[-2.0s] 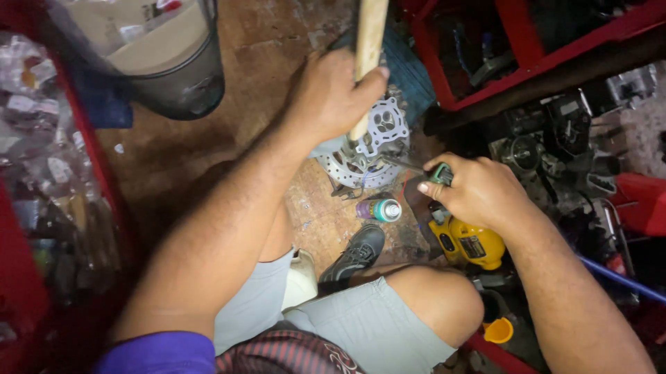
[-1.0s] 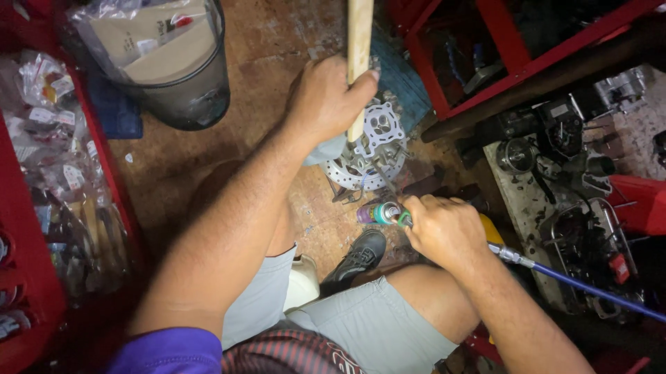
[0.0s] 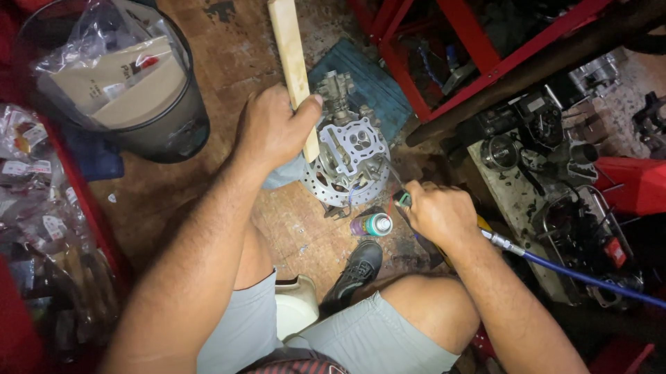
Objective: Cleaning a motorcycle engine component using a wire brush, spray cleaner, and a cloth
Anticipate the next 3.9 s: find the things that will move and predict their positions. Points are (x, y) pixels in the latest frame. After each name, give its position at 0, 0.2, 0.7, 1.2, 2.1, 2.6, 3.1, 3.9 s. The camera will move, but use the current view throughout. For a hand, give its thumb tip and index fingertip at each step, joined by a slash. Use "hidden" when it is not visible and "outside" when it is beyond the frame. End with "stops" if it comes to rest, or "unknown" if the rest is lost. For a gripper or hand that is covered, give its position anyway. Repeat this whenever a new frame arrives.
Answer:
wooden-handled wire brush: (293, 75) (294, 74) (298, 75) (296, 75) (302, 74) (299, 76) (304, 75) (318, 80)
green air blow gun with blue hose: (404, 199) (405, 202) (407, 220) (405, 198) (412, 224) (401, 230) (389, 225) (406, 186)
left hand: (321, 103)/(300, 119) (321, 102)/(301, 119) (323, 104)/(301, 121) (322, 103)/(302, 124) (328, 103)/(304, 124) (324, 103)/(303, 122) (329, 108)/(310, 124) (334, 112)/(316, 125)
right hand: (404, 206)/(416, 195) (404, 209)/(416, 198) (404, 222)/(407, 206) (408, 203)/(416, 190) (404, 227)/(407, 206) (401, 238)/(407, 223) (395, 233)/(400, 216) (406, 197)/(407, 181)

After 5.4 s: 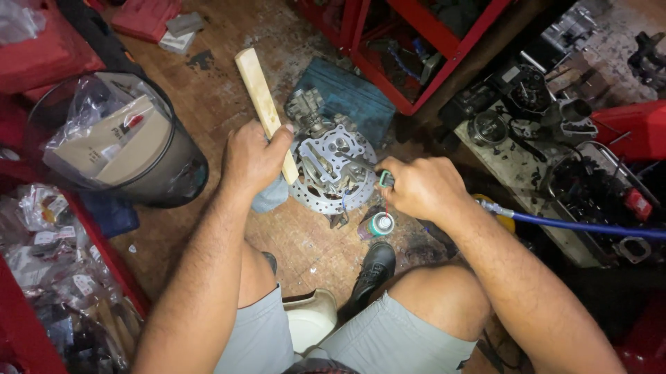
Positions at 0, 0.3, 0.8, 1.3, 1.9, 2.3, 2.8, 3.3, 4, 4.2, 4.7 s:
wooden-handled wire brush: (266, 112) (268, 114) (262, 116) (260, 116) (291, 134) (366, 195) (392, 237) (379, 241) (399, 215) (389, 224) (318, 168)
grey cloth: (271, 195) (270, 196) (268, 196) (264, 199) (280, 205) (294, 194) (308, 182) (302, 164) (316, 202) (321, 205) (300, 191)
green air blow gun with blue hose: (386, 180) (381, 188) (384, 185) (401, 183) (462, 266) (499, 289) stops
teal and purple spray can: (379, 224) (379, 224) (379, 224) (379, 224) (379, 224) (379, 224) (379, 224) (379, 224) (379, 224) (379, 224) (404, 253)
left hand: (289, 128)/(278, 147) (288, 129)/(277, 148) (285, 131)/(272, 150) (282, 131)/(269, 148) (316, 159)/(309, 165) (357, 207)/(345, 198) (310, 169)/(306, 152) (302, 147)/(298, 144) (316, 214)/(309, 198) (327, 219)/(323, 206) (323, 190)/(306, 187)
right hand: (386, 192)/(387, 175) (380, 200)/(379, 182) (388, 198)/(389, 179) (402, 194)/(404, 177) (453, 272)/(458, 255) (353, 211)/(361, 183) (392, 228)/(402, 201) (392, 226)/(381, 211) (396, 224)/(405, 202) (390, 222)/(404, 201) (399, 260)/(428, 244)

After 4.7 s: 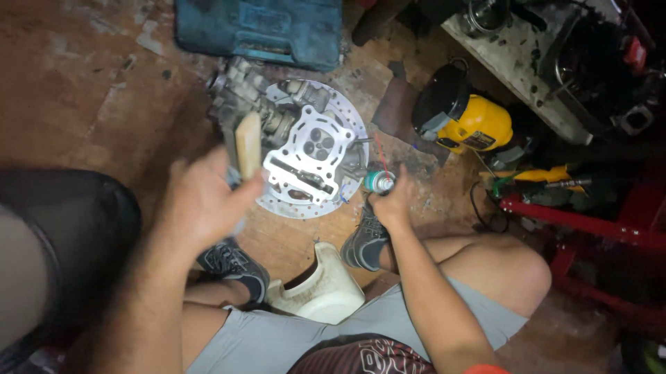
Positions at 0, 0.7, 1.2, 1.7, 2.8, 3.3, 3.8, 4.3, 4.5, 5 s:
wooden-handled wire brush: (248, 151) (227, 129) (227, 129) (228, 130) (228, 126) stops
grey cloth: (235, 197) hidden hidden hidden (197, 223) stops
teal and purple spray can: (379, 182) (410, 257) (374, 270) (365, 272) (381, 277) (392, 275) (387, 292) (358, 298) (365, 297) (346, 276)
left hand: (268, 186)/(242, 183) (230, 158)/(211, 148) (227, 158)/(207, 149) (227, 159)/(208, 149) (232, 154)/(208, 148) (231, 154)/(208, 146) (232, 152)/(207, 145) (234, 153)/(208, 147) (230, 154)/(208, 145) (228, 153)/(207, 147)
right hand: (376, 192)/(402, 164) (401, 259)/(463, 237) (357, 267)/(374, 233) (347, 277)/(361, 240) (364, 284)/(378, 253) (372, 281)/(392, 248) (366, 304)/(379, 271) (341, 309)/(346, 281) (347, 308)/(352, 278) (337, 288)/(329, 254)

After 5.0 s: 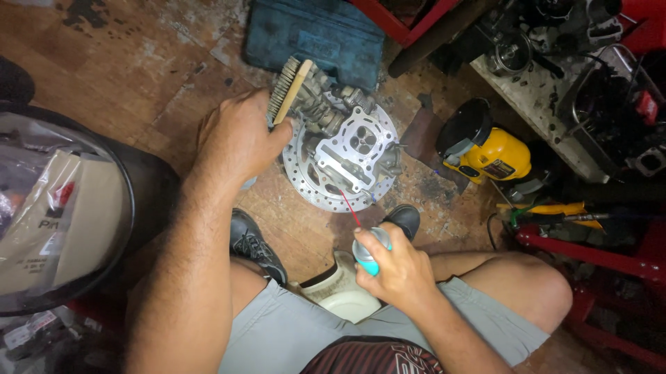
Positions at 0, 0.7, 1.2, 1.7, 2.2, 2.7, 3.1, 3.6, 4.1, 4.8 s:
wooden-handled wire brush: (287, 100) (288, 99) (281, 109) (283, 109) (283, 114) (308, 90) (315, 88) (310, 94) (304, 99) (302, 110)
teal and purple spray can: (373, 256) (404, 251) (401, 238) (418, 246) (401, 268) (379, 283) (367, 280) (353, 276) (370, 289) (395, 271)
left hand: (284, 125)/(265, 120) (289, 126)/(266, 123) (287, 134)/(261, 134) (290, 135)/(264, 135) (277, 139)/(262, 131) (282, 124)/(288, 118) (286, 115)/(287, 103) (283, 127)/(287, 116) (276, 136)/(284, 128) (280, 141)/(277, 133)
right hand: (363, 266)/(360, 230) (384, 258)/(390, 220) (383, 250)/(387, 210) (405, 264)/(401, 222) (392, 282)/(383, 244) (369, 285)/(362, 248) (355, 277)/(343, 237) (341, 274)/(330, 240) (359, 289)/(347, 252) (382, 273)/(372, 233)

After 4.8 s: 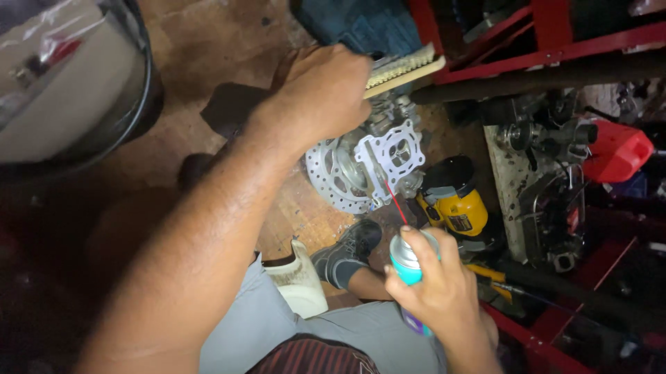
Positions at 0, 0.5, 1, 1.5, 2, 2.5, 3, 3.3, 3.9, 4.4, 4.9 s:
wooden-handled wire brush: (390, 79) (386, 78) (390, 73) (391, 70) (391, 67) (387, 69) (393, 63) (400, 57) (421, 88) outside hidden
grey cloth: hidden hidden hidden hidden (303, 123) (299, 123) (322, 115) (326, 112) (363, 127) (370, 93) (368, 31)
teal and purple spray can: (411, 274) (406, 258) (431, 246) (436, 246) (429, 266) (411, 264) (418, 194) (398, 182) (413, 169) (428, 157) (428, 157)
left hand: (351, 99)/(349, 89) (358, 100)/(348, 88) (362, 97)/(350, 82) (362, 95)/(350, 79) (362, 92)/(345, 75) (360, 91)/(340, 74) (371, 91)/(346, 77) (377, 89)/(345, 74) (405, 107)/(397, 99) (390, 47)/(395, 30) outside
right hand: (392, 272)/(405, 230) (388, 263)/(408, 226) (416, 245)/(446, 208) (427, 241)/(460, 208) (423, 267)/(454, 233) (409, 274)/(439, 242) (422, 191)/(455, 179) (392, 185)/(417, 177) (431, 139)/(457, 115) outside outside

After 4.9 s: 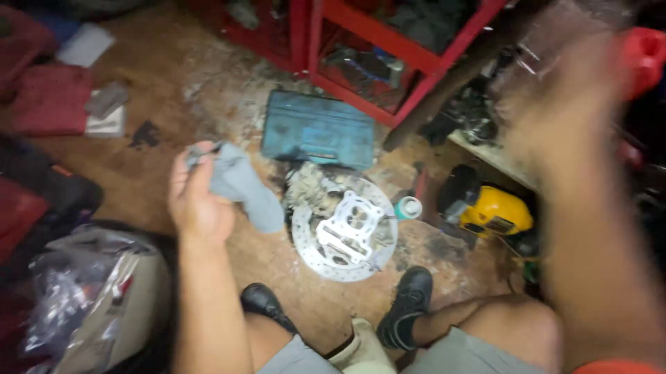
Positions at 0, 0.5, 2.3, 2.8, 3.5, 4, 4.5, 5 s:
grey cloth: (241, 185) (326, 205) outside outside (590, 322) (604, 318) (601, 298) (653, 319)
green air blow gun with blue hose: (544, 255) (544, 255) (544, 255) (544, 255) (544, 255) (532, 271) (523, 283) (558, 305)
metal engine cylinder head: (338, 213) (338, 213) (362, 208) (325, 209) (266, 211) (307, 253) (300, 244) (313, 235)
left hand: (207, 157)/(204, 146) (293, 191)/(308, 168) (326, 206)/(307, 203) unknown
right hand: (525, 94)/(522, 38) (346, 175)/(344, 160) outside outside (602, 292)/(597, 285) (556, 293)/(554, 281) (541, 294)/(544, 289) (575, 318)/(578, 315)

